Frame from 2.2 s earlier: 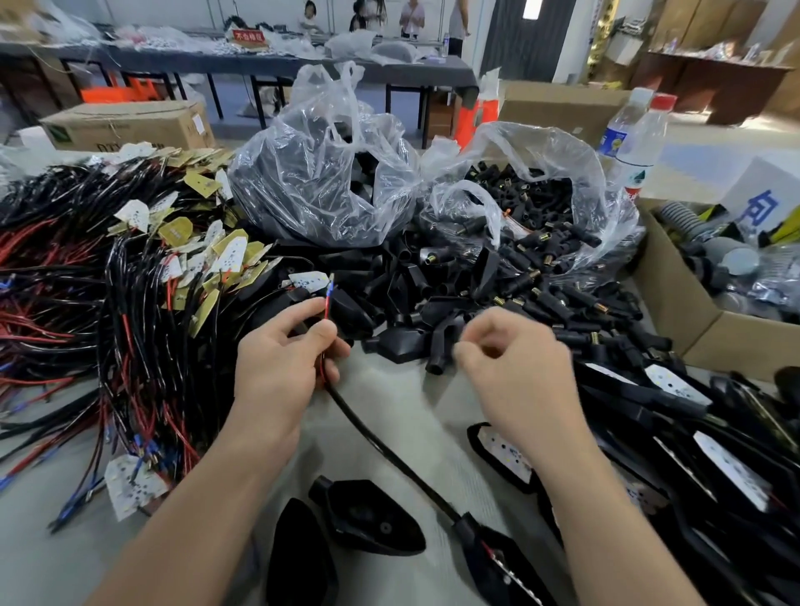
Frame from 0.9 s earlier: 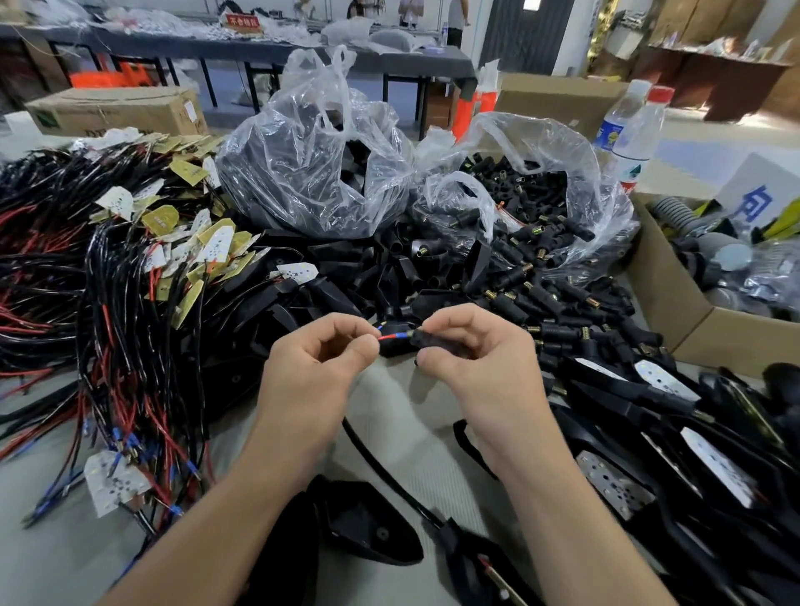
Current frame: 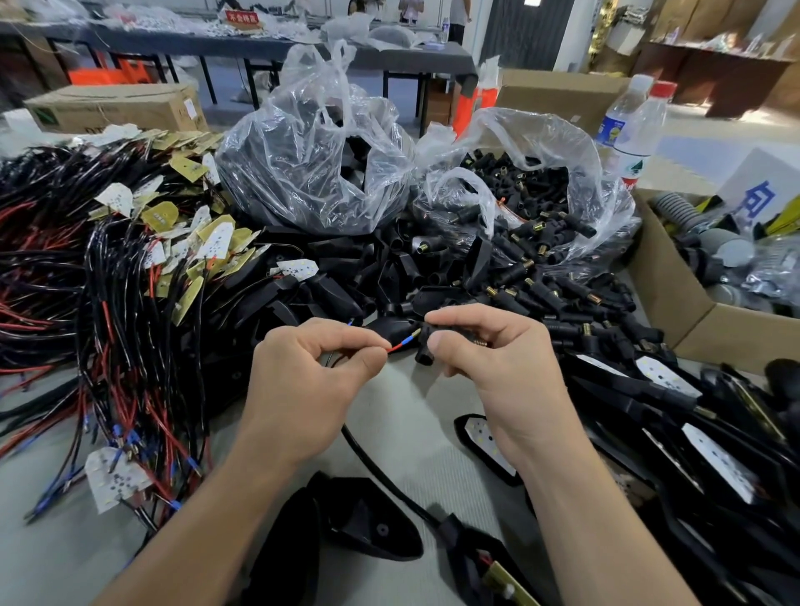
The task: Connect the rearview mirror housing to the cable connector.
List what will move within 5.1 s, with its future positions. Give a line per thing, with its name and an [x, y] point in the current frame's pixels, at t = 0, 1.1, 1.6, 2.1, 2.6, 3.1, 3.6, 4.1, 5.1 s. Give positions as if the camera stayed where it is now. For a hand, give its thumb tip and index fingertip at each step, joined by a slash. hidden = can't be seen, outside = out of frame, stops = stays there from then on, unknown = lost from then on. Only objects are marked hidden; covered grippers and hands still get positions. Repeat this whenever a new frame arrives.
black cable with LED board: [362, 456] [379, 447] [384, 440] [385, 439] [401, 430] [402, 432] [369, 447] [377, 450] [379, 442]
black connector stem with brass thread: [440, 332] [438, 360] [434, 358] [408, 339] [406, 326] [419, 345] [397, 382] [405, 377] [434, 347]
left hand: [381, 349]/[387, 337] [403, 375]/[403, 354] [408, 372]/[403, 353] [391, 357]/[388, 333] [393, 351]/[390, 329] [391, 329]/[398, 332] [383, 347]/[398, 332] [389, 378]/[400, 360] [331, 311]/[345, 301]
right hand: [426, 343]/[425, 320] [412, 370]/[416, 351] [404, 371]/[412, 348] [445, 329]/[434, 324] [441, 318]/[437, 295] [431, 335]/[423, 322] [413, 353]/[392, 356] [423, 349]/[405, 347] [454, 324]/[436, 321]

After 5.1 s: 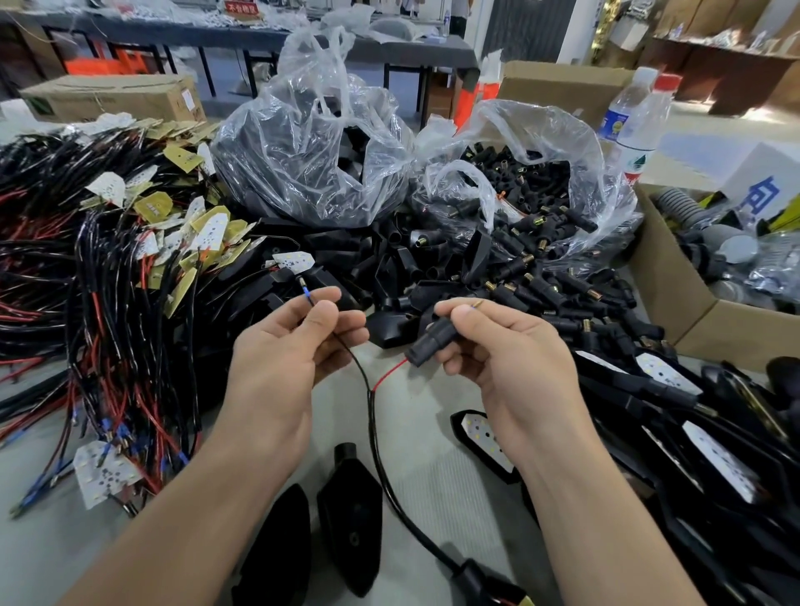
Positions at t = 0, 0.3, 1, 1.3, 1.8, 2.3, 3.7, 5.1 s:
black cable with LED board: [374, 437] [381, 440] [420, 420] [421, 421] [429, 421] [415, 424] [430, 440] [400, 452]
black connector stem with brass thread: [431, 341] [433, 334] [441, 324] [439, 327] [434, 322] [439, 319] [425, 340] [434, 344]
left hand: [326, 304]/[340, 294] [332, 299]/[371, 299] [387, 345]/[392, 342] [378, 341]/[388, 334] [390, 347]/[393, 338] [385, 333]/[379, 320] [417, 375]/[407, 369] [424, 361]/[430, 352]
right hand: [451, 319]/[433, 315] [460, 315]/[440, 309] [464, 311]/[451, 306] [462, 310]/[448, 303] [459, 308]/[444, 304] [464, 307]/[449, 302] [446, 318]/[435, 312] [461, 310]/[458, 321]

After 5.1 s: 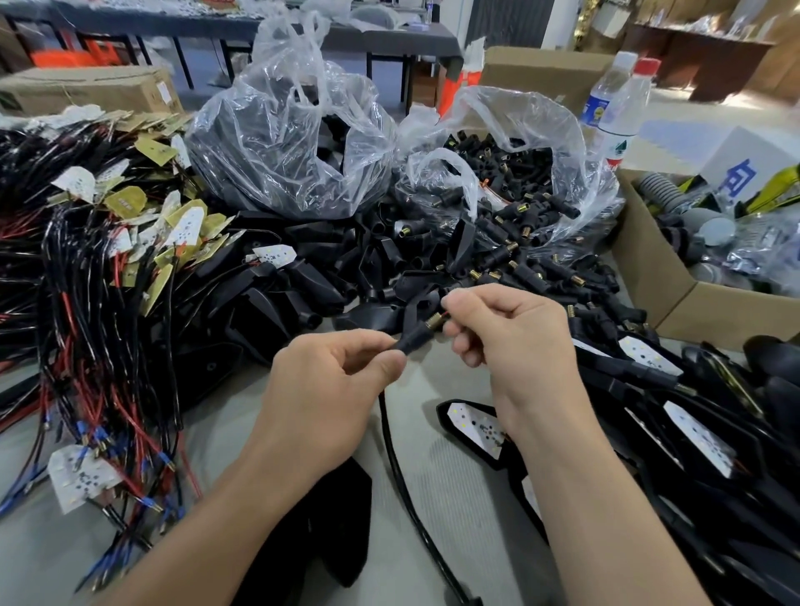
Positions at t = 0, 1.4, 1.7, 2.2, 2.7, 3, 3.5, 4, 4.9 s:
black cable with LED board: [388, 444] [381, 452] [414, 440] [389, 423] [383, 412] [392, 398] [437, 287] [443, 301] [437, 326]
black mirror housing: hidden outside [444, 600] [419, 594] [402, 590] [399, 580] [334, 473] [330, 480] [289, 463]
black connector stem with brass thread: [419, 335] [418, 340] [453, 311] [452, 319] [433, 336] [449, 311] [513, 279] [502, 278] [501, 309]
left hand: [409, 352]/[415, 342] [412, 360]/[422, 375] [417, 376]/[426, 389] [406, 373]/[419, 369] [405, 368]/[405, 350] [426, 354]/[408, 328] [379, 369]/[400, 354] [382, 374]/[411, 361] [356, 363]/[382, 361]
right hand: [445, 299]/[442, 310] [431, 310]/[408, 313] [473, 281]/[453, 286] [464, 286]/[454, 300] [443, 296]/[441, 312] [467, 280]/[450, 291] [537, 254]/[532, 284] [509, 270]/[506, 266] [535, 265]/[508, 301]

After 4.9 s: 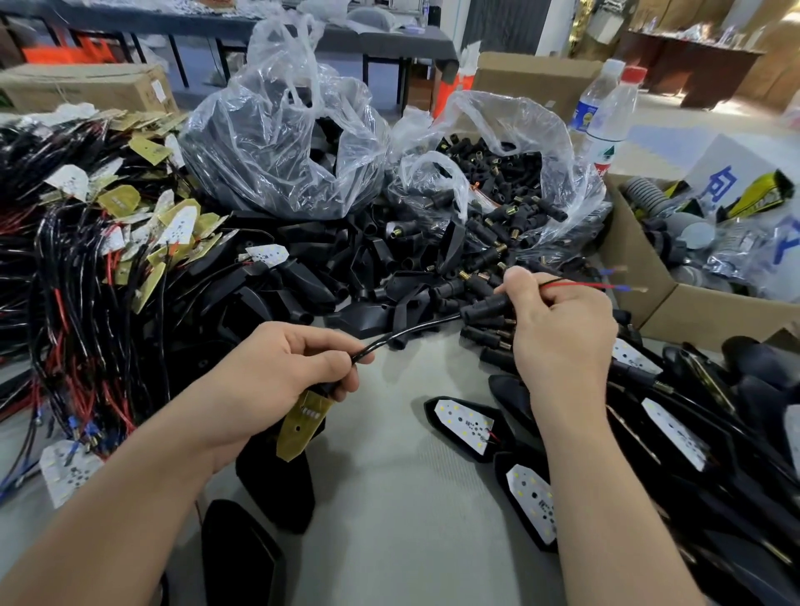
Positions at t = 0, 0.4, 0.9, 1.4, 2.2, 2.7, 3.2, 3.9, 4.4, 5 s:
black cable with LED board: [425, 325] [395, 299] [438, 332] [458, 330] [539, 349] [584, 345] [553, 347] [529, 348] [455, 331] [525, 346]
black mirror housing: [278, 456] [261, 449] [220, 456] [255, 427] [344, 365] [341, 352] [332, 340] [326, 349] [343, 324] [320, 314]
black connector stem with brass thread: [488, 309] [448, 299] [396, 355] [393, 358] [387, 362] [428, 331] [415, 337] [395, 348] [415, 327] [381, 328]
left hand: [346, 360]/[371, 358] [316, 330]/[328, 308] [416, 358]/[420, 318] [369, 414]/[387, 378] [402, 379]/[394, 305] [352, 354]/[345, 334] [360, 369]/[360, 332] [348, 391]/[366, 313] [323, 336]/[333, 297] [340, 301]/[312, 294]
right hand: [520, 266]/[494, 301] [488, 278]/[479, 294] [462, 295]/[464, 316] [525, 271]/[515, 294] [385, 332]/[391, 358] [441, 305]/[446, 340] [432, 344]/[410, 336] [405, 356]/[385, 350] [408, 338]/[396, 323] [390, 346]/[377, 316]

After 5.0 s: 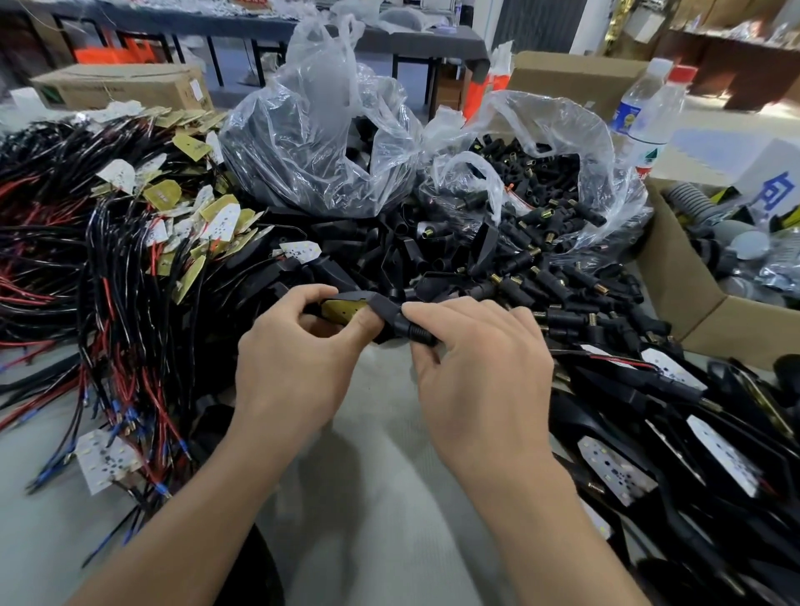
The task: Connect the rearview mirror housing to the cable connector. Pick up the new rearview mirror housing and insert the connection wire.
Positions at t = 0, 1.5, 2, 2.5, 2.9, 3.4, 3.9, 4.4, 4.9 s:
black cable with LED board: [562, 354] [476, 330] [459, 334] [465, 330] [535, 305] [715, 464] hidden hidden hidden
black mirror housing: [354, 312] [380, 326] [357, 326] [359, 325] [378, 331] [581, 393] hidden hidden hidden
black connector stem with brass thread: [414, 329] [442, 324] [422, 331] [426, 323] [450, 318] [655, 436] hidden hidden hidden
black mirror housing: [254, 572] [254, 572] [254, 572] [254, 572] [254, 572] [254, 572] [254, 572] [246, 574] [329, 501]
left hand: [375, 300]/[345, 292] [364, 319]/[366, 299] [353, 291]/[383, 296] [352, 312]/[372, 290] [389, 327]/[400, 305] [510, 413]/[511, 335] [420, 385]/[426, 315] outside/[315, 500] [315, 382]/[331, 322]
right hand: [422, 347]/[410, 316] [438, 333]/[421, 306] [420, 339]/[413, 281] [420, 332]/[406, 297] [502, 313]/[485, 300] [694, 476]/[706, 480] [504, 376]/[483, 361] [505, 345]/[497, 353] [397, 343]/[401, 335]

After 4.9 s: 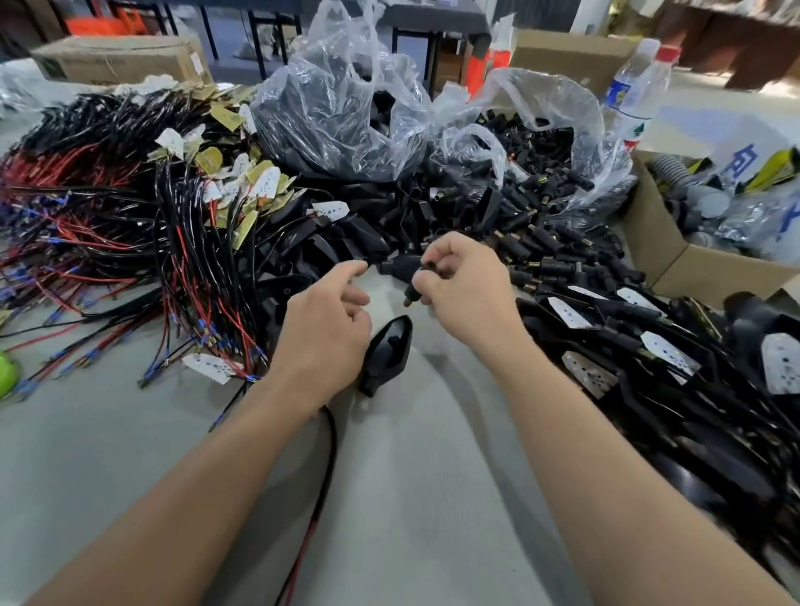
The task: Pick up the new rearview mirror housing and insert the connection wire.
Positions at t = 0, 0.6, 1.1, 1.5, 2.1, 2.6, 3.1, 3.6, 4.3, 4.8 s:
black connector stem with brass thread: [416, 289] [380, 313] [392, 299] [420, 299] [390, 236] [391, 245] [344, 231] [343, 221] [359, 257] [333, 234]
black cable with LED board: hidden [209, 228] [263, 221] [380, 253] [379, 271] [387, 288] [395, 302] [357, 316] [407, 279] [398, 269]
left hand: [355, 309]/[367, 262] [235, 250]/[199, 218] [263, 211]/[268, 230] [387, 247]/[402, 256] [395, 252]/[406, 252] [390, 240]/[401, 242] [343, 237]/[375, 226] [346, 231]/[361, 222] [367, 286]/[382, 246] [343, 262]/[349, 222]
right hand: [421, 278]/[424, 270] [389, 298]/[390, 296] [411, 291]/[402, 285] [428, 276]/[441, 275] [392, 290]/[395, 315] [392, 332]/[414, 330] [446, 352]/[450, 351] [402, 349]/[407, 351] [451, 285]/[451, 302] [427, 283]/[446, 316]

